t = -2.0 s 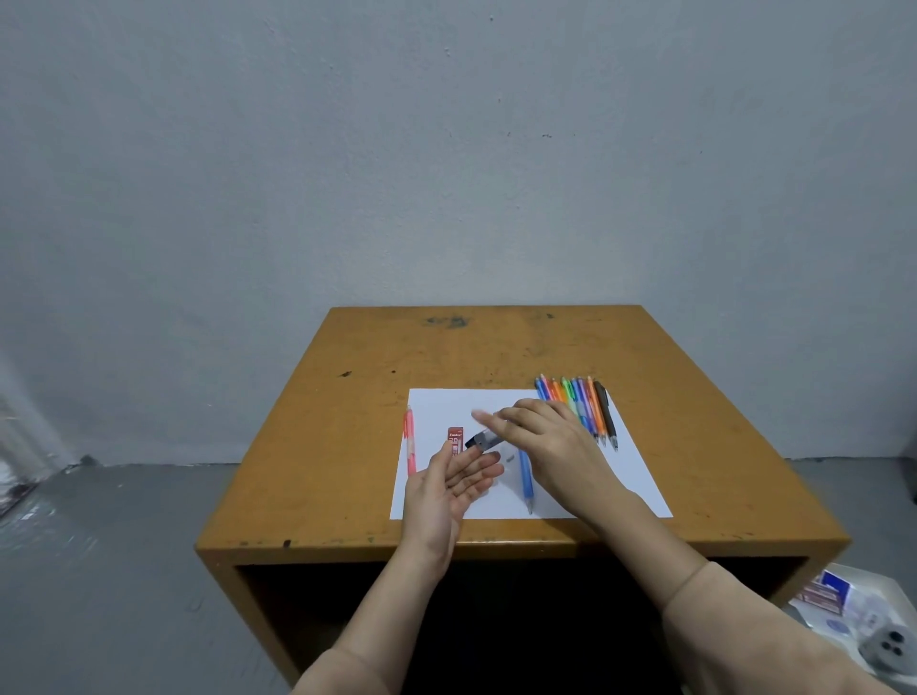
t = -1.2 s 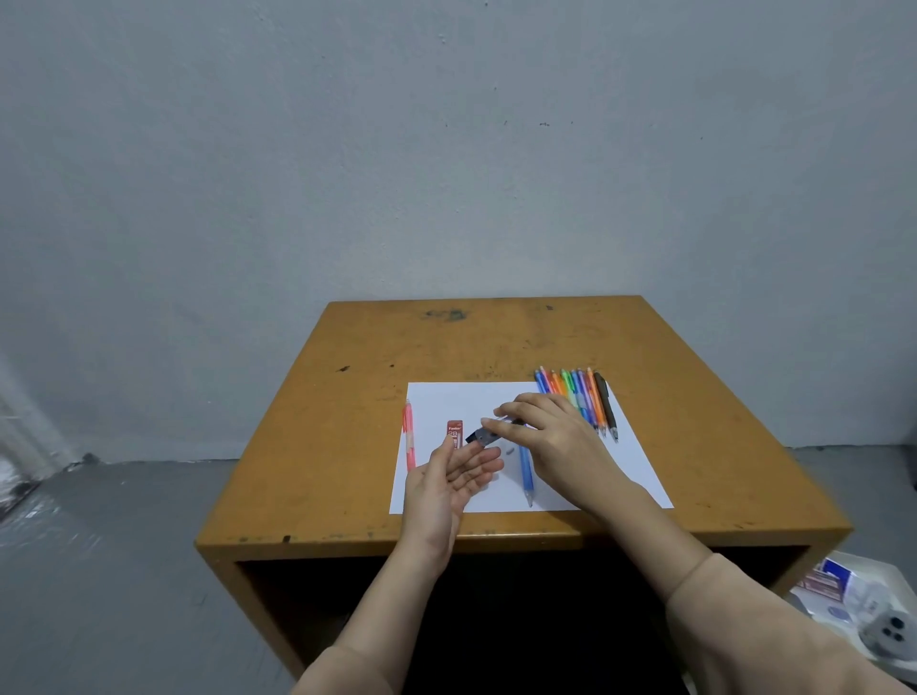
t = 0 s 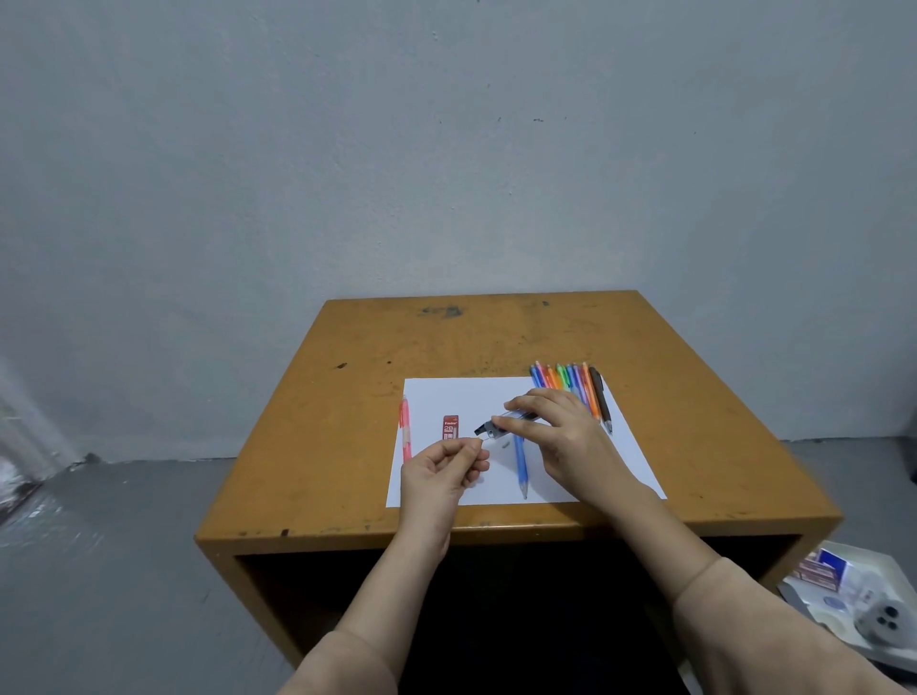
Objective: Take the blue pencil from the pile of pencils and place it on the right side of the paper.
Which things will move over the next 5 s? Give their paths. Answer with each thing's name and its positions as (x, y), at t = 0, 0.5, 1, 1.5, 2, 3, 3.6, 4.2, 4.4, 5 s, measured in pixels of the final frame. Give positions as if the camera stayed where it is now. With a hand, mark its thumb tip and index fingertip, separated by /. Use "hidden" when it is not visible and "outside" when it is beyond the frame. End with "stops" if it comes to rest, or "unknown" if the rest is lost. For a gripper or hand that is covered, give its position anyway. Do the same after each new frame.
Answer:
blue lead refill case: (500, 424) (512, 413) (519, 400) (515, 378) (514, 373) (482, 412) (469, 440) stops
thin pencil lead: (479, 438) (492, 432) (464, 424) (428, 422) (421, 420) (417, 418) (414, 418) (415, 417) (414, 419) (420, 423)
left hand: (472, 444)/(478, 442) (484, 440)/(488, 438) (436, 439)/(442, 437) (404, 442)/(405, 435) (398, 440)/(399, 435) (394, 438)/(395, 435) (392, 439)/(394, 437) (392, 439)/(394, 436) (391, 440)/(394, 437) (398, 442)/(400, 440)
right hand: (533, 439)/(499, 412) (545, 432)/(512, 406) (542, 414)/(519, 384) (514, 398)/(517, 341) (509, 394)/(517, 340) (484, 400)/(475, 370) (466, 424)/(462, 400) (461, 424)/(458, 401) (468, 401)/(466, 381) (506, 434)/(526, 408)

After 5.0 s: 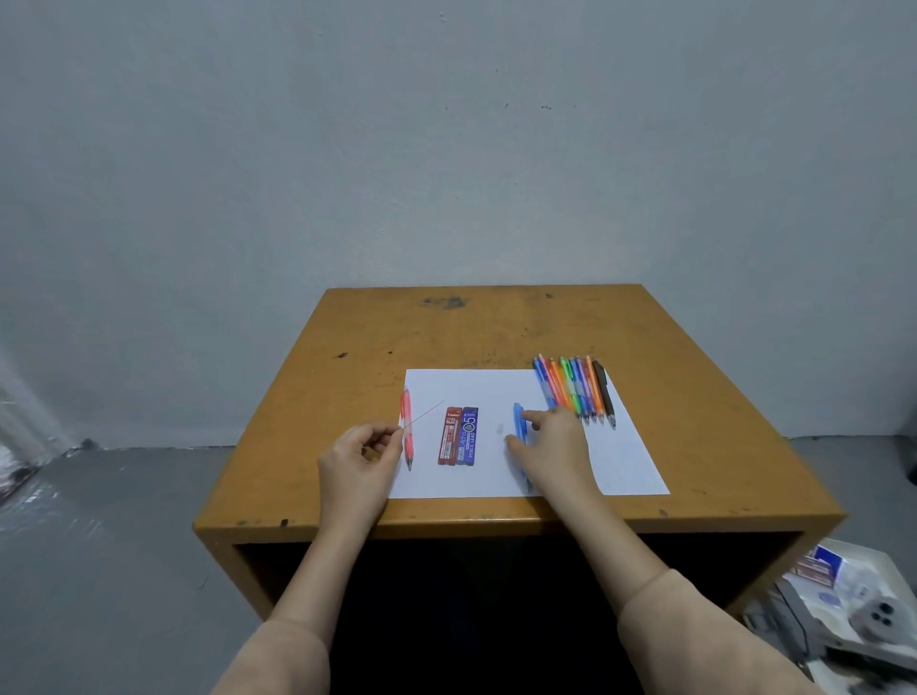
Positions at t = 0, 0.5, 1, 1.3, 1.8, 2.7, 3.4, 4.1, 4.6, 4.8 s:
blue mechanical pencil: (523, 440) (531, 439) (520, 406) (513, 407) (500, 414) (497, 424) stops
thin pencil lead: (423, 414) (429, 422) (430, 426) (430, 424) (433, 427) stops
right hand: (508, 427)/(529, 401) (526, 431)/(534, 422) (520, 406)/(516, 387) (505, 407)/(497, 391) (495, 417)/(485, 398) (500, 427)/(485, 413) stops

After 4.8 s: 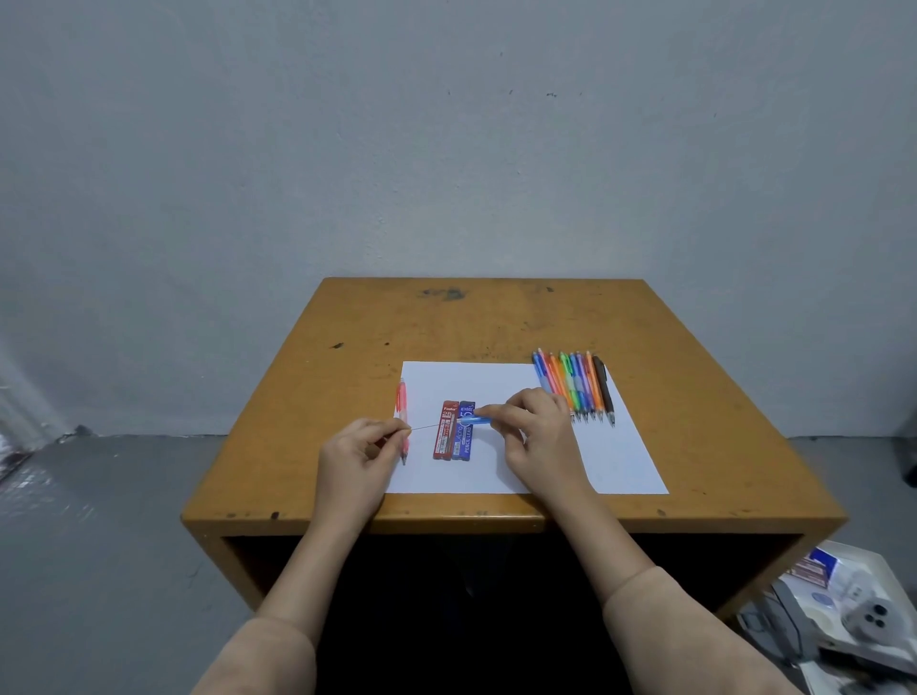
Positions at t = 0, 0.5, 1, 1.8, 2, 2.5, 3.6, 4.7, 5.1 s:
blue mechanical pencil: (496, 420) (495, 420) (493, 417) (493, 418) (492, 417) (493, 415) (491, 420) (502, 399) (511, 391)
left hand: (401, 435)/(405, 424) (401, 434)/(406, 424) (399, 432)/(402, 418) (399, 431)/(402, 419) (399, 431)/(402, 419) (398, 429)/(400, 416) (404, 435)/(408, 421) (454, 418)/(457, 389) (435, 421)/(444, 398)
right hand: (500, 422)/(484, 408) (500, 423)/(483, 408) (499, 421)/(483, 400) (497, 421)/(482, 402) (498, 421)/(483, 401) (501, 420)/(485, 399) (495, 422)/(479, 406) (504, 406)/(494, 385) (511, 396)/(504, 374)

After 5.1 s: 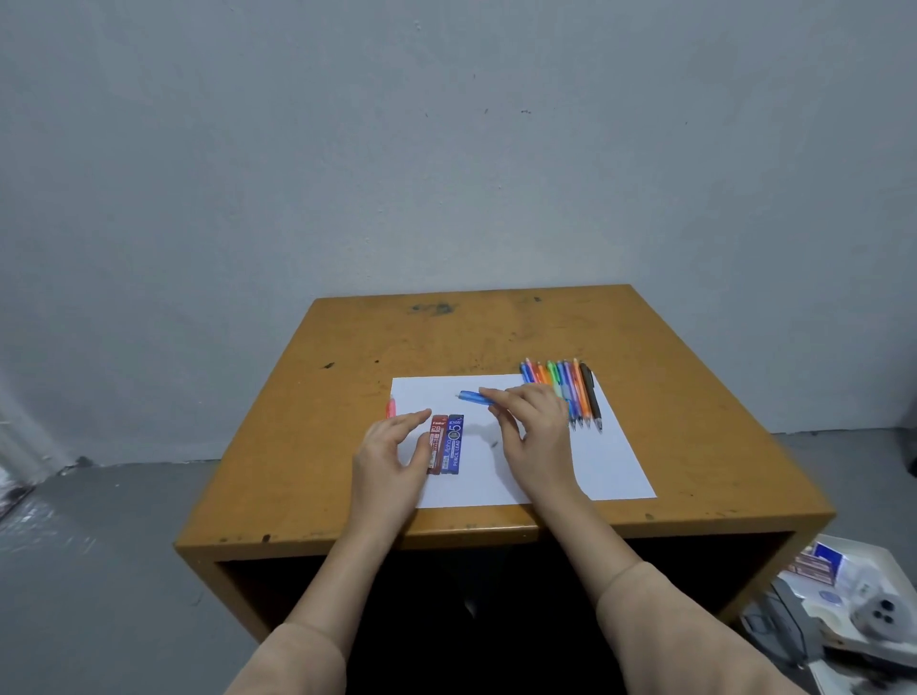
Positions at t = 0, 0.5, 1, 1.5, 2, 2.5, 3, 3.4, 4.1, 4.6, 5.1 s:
blue mechanical pencil: (496, 403) (463, 366) (424, 414) (420, 410) (422, 411) (433, 422) stops
small pencil eraser: hidden hidden hidden (490, 443) (489, 443) (485, 413) (477, 380) (476, 380) (476, 379) (478, 386) (479, 389)
left hand: (422, 436)/(430, 413) (423, 442)/(419, 415) (418, 444)/(413, 423) (412, 442)/(407, 423) (413, 444)/(408, 424) (421, 447)/(416, 426) stops
right hand: (496, 407)/(488, 386) (462, 359)/(463, 338) (431, 402)/(438, 384) (505, 415)/(502, 397) (489, 428)/(501, 424) (488, 406)/(488, 404) (485, 377)/(484, 370) (482, 382)/(479, 374) (484, 380)/(481, 370) (490, 383)/(483, 375) (484, 389)/(484, 378)

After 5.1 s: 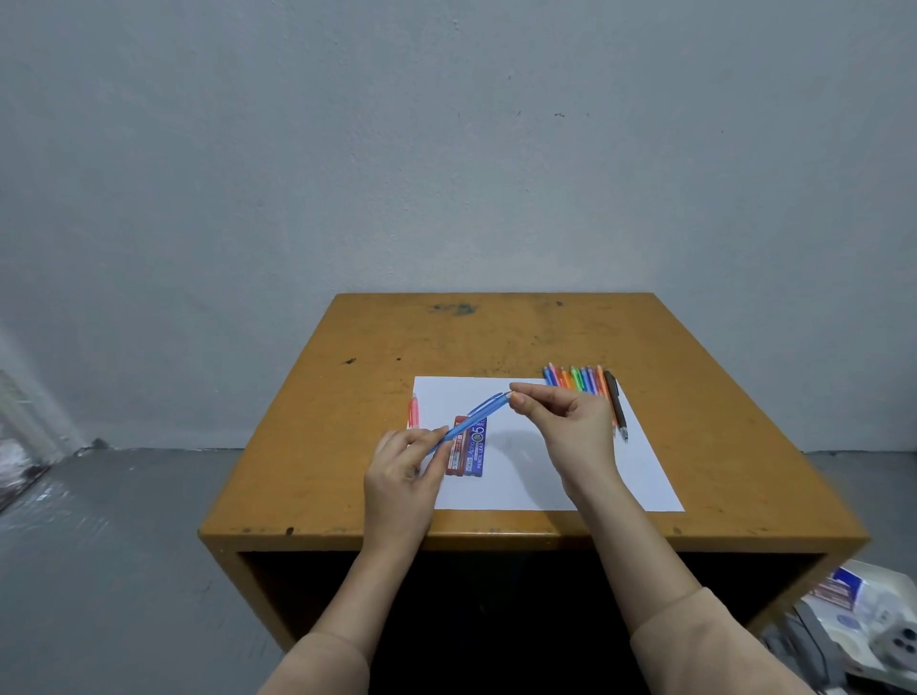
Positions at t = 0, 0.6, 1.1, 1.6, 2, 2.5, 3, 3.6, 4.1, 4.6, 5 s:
blue mechanical pencil: (464, 426) (466, 425) (463, 423) (465, 424) (467, 425) (467, 425) (470, 423) (530, 410) (546, 424) stops
small clear pencil cap: (510, 438) (510, 438) (506, 436) (520, 384) (517, 380) (512, 387) (511, 385) (568, 373) hidden hidden hidden
left hand: (443, 450)/(442, 427) (443, 449)/(442, 429) (444, 450)/(442, 428) (445, 451)/(444, 430) (448, 452)/(444, 431) (446, 454)/(442, 432) (448, 454)/(445, 433) (493, 447)/(491, 444) (444, 431)/(495, 460) (445, 436)/(491, 460) (458, 439)/(495, 458)
right hand: (513, 393)/(513, 382) (530, 405)/(528, 381) (508, 436)/(506, 418) (527, 390)/(526, 375) (523, 384)/(523, 367) (515, 385)/(515, 373) (500, 398)/(505, 373) (568, 370)/(542, 389) (589, 377)/(573, 415) (591, 386)/(571, 419) (594, 387)/(573, 418)

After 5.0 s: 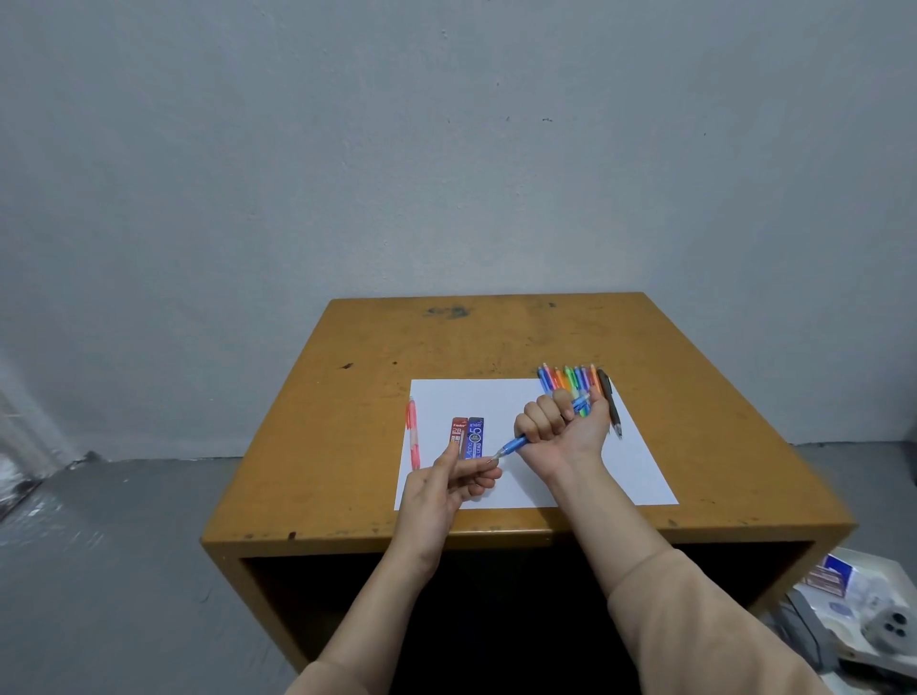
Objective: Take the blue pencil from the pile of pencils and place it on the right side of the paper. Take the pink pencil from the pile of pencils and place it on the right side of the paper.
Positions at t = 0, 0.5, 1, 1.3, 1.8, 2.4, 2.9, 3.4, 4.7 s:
blue mechanical pencil: (543, 426) (541, 423) (539, 405) (518, 400) (511, 395) (542, 389) (547, 397) (538, 399) (538, 399)
small clear pencil cap: hidden hidden (579, 363) (562, 356) (535, 344) hidden hidden hidden (526, 368)
left hand: (456, 440)/(493, 457) (468, 441)/(497, 455) (506, 449)/(503, 428) (491, 440)/(482, 419) (485, 442)/(476, 421) (396, 434)/(361, 409) (402, 436)/(365, 410) stops
right hand: (587, 385)/(568, 416) (588, 374)/(565, 410) (586, 347)/(553, 381) (558, 341)/(559, 334) (516, 369)/(537, 340) (537, 362)/(530, 352) (538, 366)/(535, 360) (520, 364)/(510, 364) (398, 404)/(400, 383)

